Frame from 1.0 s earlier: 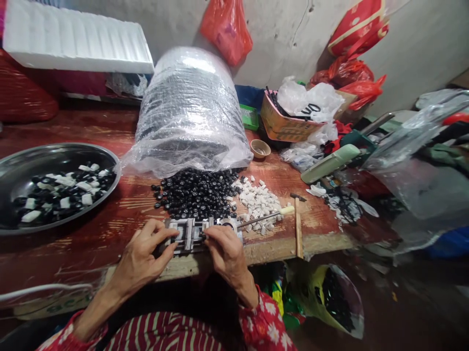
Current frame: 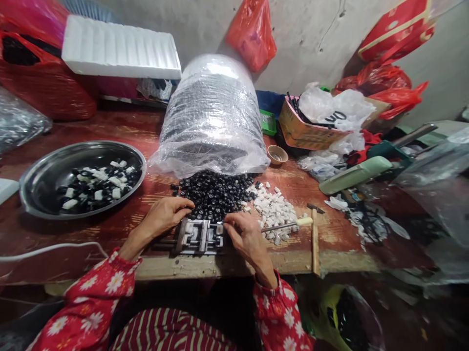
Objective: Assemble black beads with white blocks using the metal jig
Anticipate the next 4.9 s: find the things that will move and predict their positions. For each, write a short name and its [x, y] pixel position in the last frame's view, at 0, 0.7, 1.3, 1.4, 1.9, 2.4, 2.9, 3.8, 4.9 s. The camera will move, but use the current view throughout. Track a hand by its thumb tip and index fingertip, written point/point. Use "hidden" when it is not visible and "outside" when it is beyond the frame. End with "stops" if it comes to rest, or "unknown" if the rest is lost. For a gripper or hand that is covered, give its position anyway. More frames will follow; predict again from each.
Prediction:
left hand: [190, 209]/[193, 207] [187, 209]/[189, 206] [186, 217]/[188, 213] [187, 223]/[191, 220] [191, 232]/[197, 228] [193, 228]/[194, 228] [188, 231]/[195, 224] [188, 239]/[193, 234] [190, 236]/[195, 231]
right hand: [226, 223]/[224, 224] [213, 229]/[216, 231] [228, 226]/[224, 229] [234, 223]/[229, 225] [249, 210]/[246, 211] [253, 208]/[250, 211] [216, 244]/[210, 245] [200, 244]/[204, 245] [235, 208]/[232, 207]

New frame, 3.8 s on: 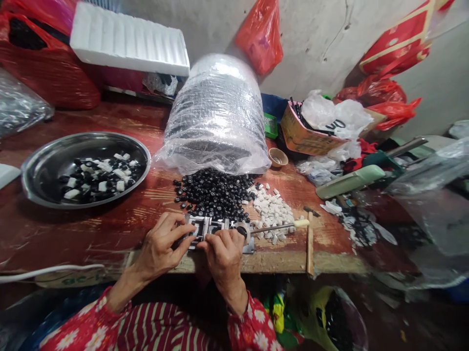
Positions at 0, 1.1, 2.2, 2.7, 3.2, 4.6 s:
metal jig lever with cream handle: [278, 227] [278, 227] [278, 227] [276, 241] [258, 279] [247, 287]
left hand: [190, 234]/[196, 229] [193, 231]/[198, 227] [199, 224]/[203, 219] [208, 239]/[208, 220] [205, 240]/[206, 219] [204, 251]/[202, 211]
right hand: [202, 239]/[206, 241] [237, 207]/[233, 206] [237, 211]/[235, 215] [284, 241]/[284, 241] [272, 300]/[259, 302] [256, 314]/[242, 320]

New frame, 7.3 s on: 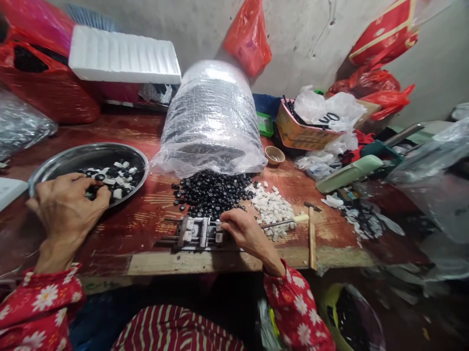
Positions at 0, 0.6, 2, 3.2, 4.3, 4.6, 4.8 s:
left hand: [110, 186]/[100, 183] [130, 201]/[122, 197] [186, 232]/[187, 231] unknown
right hand: [224, 223]/[221, 223] [209, 218]/[205, 218] [253, 204]/[250, 207] [207, 250]/[206, 240] [207, 247]/[204, 242] [240, 233]/[236, 228] [239, 213]/[234, 214]

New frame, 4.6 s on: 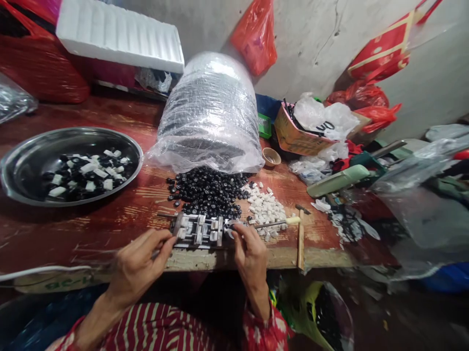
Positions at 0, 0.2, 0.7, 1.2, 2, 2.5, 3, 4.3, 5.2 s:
left hand: [172, 240]/[173, 238] [178, 210]/[178, 210] [209, 198]/[212, 196] [207, 197]/[209, 197] [188, 234]/[191, 231] [185, 233]/[186, 237] [187, 231]/[189, 227] [190, 219]/[190, 220] [191, 220]/[190, 221]
right hand: [235, 232]/[231, 227] [235, 212]/[229, 212] [221, 199]/[217, 198] [225, 218]/[222, 213] [215, 231]/[213, 233] [212, 230]/[210, 236] [210, 234]/[210, 236] [214, 224]/[210, 225] [227, 219]/[224, 217]

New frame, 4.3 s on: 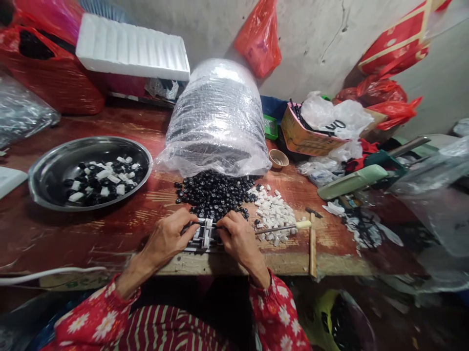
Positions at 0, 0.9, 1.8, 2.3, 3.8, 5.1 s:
metal jig lever with cream handle: [281, 228] [281, 228] [281, 228] [281, 228] [259, 282] [246, 290]
left hand: [197, 223]/[197, 224] [199, 224]/[197, 225] [196, 229]/[198, 227] [201, 235]/[202, 223] [203, 241]/[205, 222] [199, 245]/[201, 219]
right hand: [221, 228]/[217, 229] [234, 223]/[231, 221] [242, 222]/[237, 220] [258, 212]/[254, 208] [269, 303]/[256, 284] [251, 315]/[239, 300]

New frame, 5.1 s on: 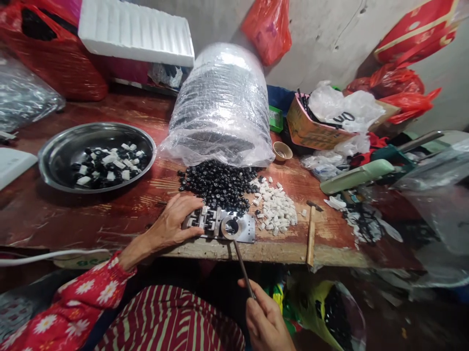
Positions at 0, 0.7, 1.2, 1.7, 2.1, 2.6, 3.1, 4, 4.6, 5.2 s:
metal jig lever with cream handle: [245, 272] [254, 271] [255, 270] [248, 273] [237, 273] [239, 271] [272, 240] [284, 216] stops
bunch of assembled black-and-white pieces: [203, 218] [203, 218] [203, 218] [203, 218] [203, 218] [203, 218] [202, 222] [128, 170] hidden hidden
left hand: [201, 230]/[203, 206] [195, 212]/[198, 210] [195, 213]/[198, 212] [197, 233]/[198, 201] [199, 236]/[199, 199] [193, 225]/[199, 211] [197, 225]/[202, 224] [143, 169]/[138, 166] [98, 163]/[85, 149] [204, 228]/[209, 222]
right hand: [248, 295]/[237, 282] [260, 289]/[248, 281] [260, 289]/[248, 281] [251, 295]/[238, 294] [235, 297]/[223, 299] [241, 294]/[231, 302] [273, 233]/[268, 233] [260, 206]/[259, 210] [211, 230]/[198, 234] [248, 211]/[239, 206]

